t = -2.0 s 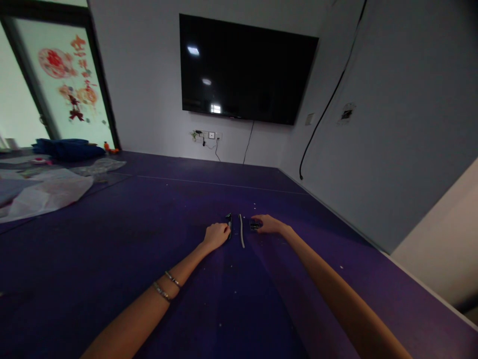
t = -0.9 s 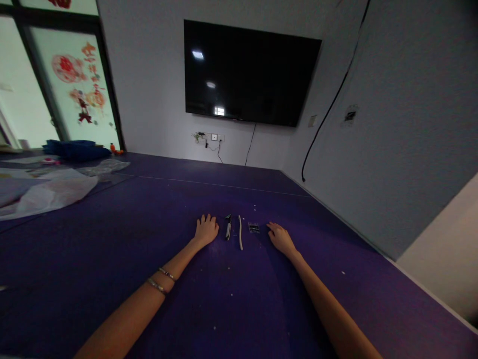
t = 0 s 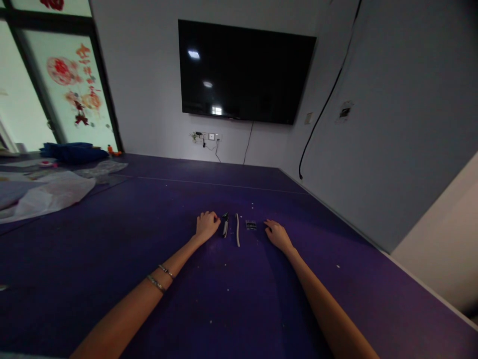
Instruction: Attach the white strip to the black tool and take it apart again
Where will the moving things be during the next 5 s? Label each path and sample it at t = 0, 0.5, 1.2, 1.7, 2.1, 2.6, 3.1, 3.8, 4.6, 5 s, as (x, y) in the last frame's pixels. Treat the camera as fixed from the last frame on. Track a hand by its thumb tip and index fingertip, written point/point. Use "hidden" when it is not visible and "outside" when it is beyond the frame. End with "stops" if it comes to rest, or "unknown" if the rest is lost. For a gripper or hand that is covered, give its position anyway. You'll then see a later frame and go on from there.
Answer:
black and silver razor: (226, 226) (226, 227) (216, 218) (208, 220) (208, 221) (206, 222) (209, 215) (225, 208) (228, 209) (230, 209)
left hand: (218, 219)/(216, 220) (229, 222)/(226, 221) (218, 211)/(218, 216) (210, 216)/(212, 220) (211, 215)/(209, 220) (210, 215)/(208, 220) (212, 207)/(215, 213) (229, 205)/(227, 203) (233, 208)/(229, 204) (235, 209)/(231, 206)
right hand: (268, 228)/(263, 222) (268, 228)/(263, 222) (268, 228)/(263, 223) (268, 228)/(263, 223) (268, 228)/(264, 223) (268, 228)/(264, 222) (268, 228)/(263, 223) (268, 228)/(263, 222) (245, 223)/(247, 227) (237, 227)/(240, 229)

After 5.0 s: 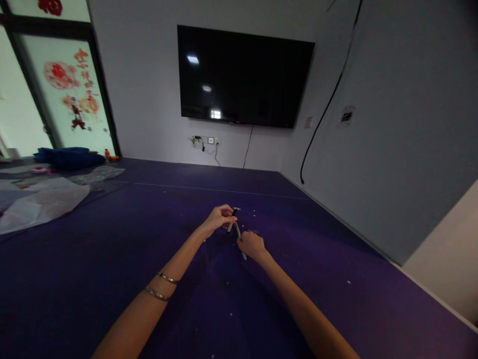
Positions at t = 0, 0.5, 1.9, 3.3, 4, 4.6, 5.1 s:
black and silver razor: (232, 219) (235, 223) (240, 227) stops
white strip-like toothbrush: (240, 239) (260, 210) (257, 215) stops
left hand: (237, 219)/(233, 215) (239, 225)/(234, 219) (244, 230)/(238, 223) stops
right hand: (239, 238)/(242, 240) (270, 216)/(264, 216) (269, 218)/(263, 214) stops

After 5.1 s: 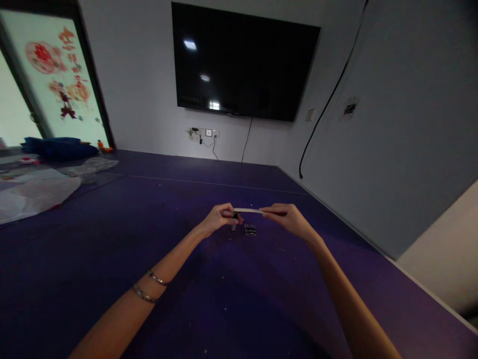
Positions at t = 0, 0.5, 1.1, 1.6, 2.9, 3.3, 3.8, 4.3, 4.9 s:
white strip-like toothbrush: (253, 210) (255, 211) (256, 211) (256, 211) (253, 214) (258, 205) (257, 195) (257, 219) (251, 229)
left hand: (239, 223)/(234, 216) (239, 223)/(234, 217) (240, 224)/(234, 217) (240, 224)/(234, 217) (241, 228)/(236, 221) (242, 227)/(235, 220) (242, 220)/(238, 216) (232, 210)/(239, 214) (236, 216)/(237, 215)
right hand: (265, 215)/(259, 210) (266, 216)/(260, 211) (266, 216)/(261, 211) (267, 217)/(261, 212) (266, 218)/(260, 213) (269, 211)/(263, 207) (267, 206)/(262, 193) (259, 228)/(258, 214) (252, 234)/(250, 222)

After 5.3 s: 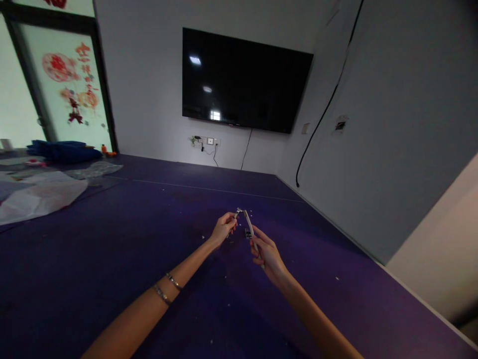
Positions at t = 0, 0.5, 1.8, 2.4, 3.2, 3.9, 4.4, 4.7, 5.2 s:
white strip-like toothbrush: (252, 231) (251, 233) (251, 232) (253, 231) (248, 240) (261, 213) (254, 216) stops
right hand: (252, 237)/(250, 226) (251, 238)/(250, 227) (251, 239)/(251, 227) (252, 238)/(252, 226) (248, 246)/(249, 232) (259, 214)/(257, 209) (257, 218)/(254, 218) (258, 222)/(255, 223) (258, 222)/(255, 224)

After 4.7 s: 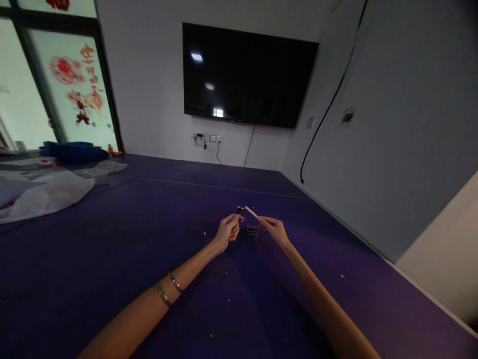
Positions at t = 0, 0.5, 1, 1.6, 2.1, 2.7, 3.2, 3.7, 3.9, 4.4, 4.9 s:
white strip-like toothbrush: (257, 216) (257, 215) (254, 216) (254, 220) (255, 219) (258, 214) (263, 207) (256, 214) (253, 215) (252, 221) (255, 219)
right hand: (260, 218)/(257, 219) (260, 218)/(256, 220) (257, 218)/(253, 219) (256, 221)/(253, 222) (256, 221)/(253, 221) (261, 218)/(257, 217) (267, 210)/(263, 210) (265, 217)/(259, 213) (262, 218)/(255, 214) (262, 221)/(255, 217) (264, 221)/(258, 217)

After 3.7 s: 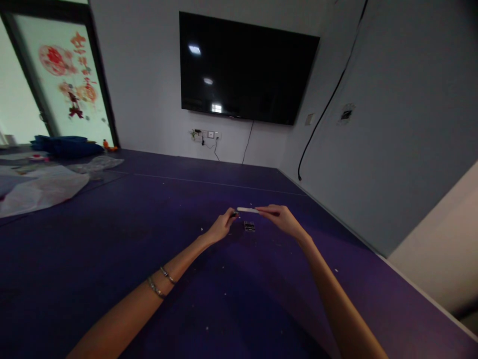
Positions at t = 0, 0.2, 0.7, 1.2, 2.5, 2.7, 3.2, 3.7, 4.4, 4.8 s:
black and silver razor: (232, 218) (232, 219) (233, 221) (233, 221) (236, 226) stops
white strip-like toothbrush: (253, 210) (250, 211) (249, 217) (252, 215) (251, 222) (247, 229) (244, 234) stops
right hand: (262, 213)/(256, 209) (258, 214)/(252, 210) (258, 217)/(252, 213) (261, 217)/(255, 214) (248, 214)/(246, 217) (244, 220)/(243, 224) (240, 223)/(241, 229) (239, 224)/(240, 230) (243, 223)/(243, 228) (243, 224)/(242, 228)

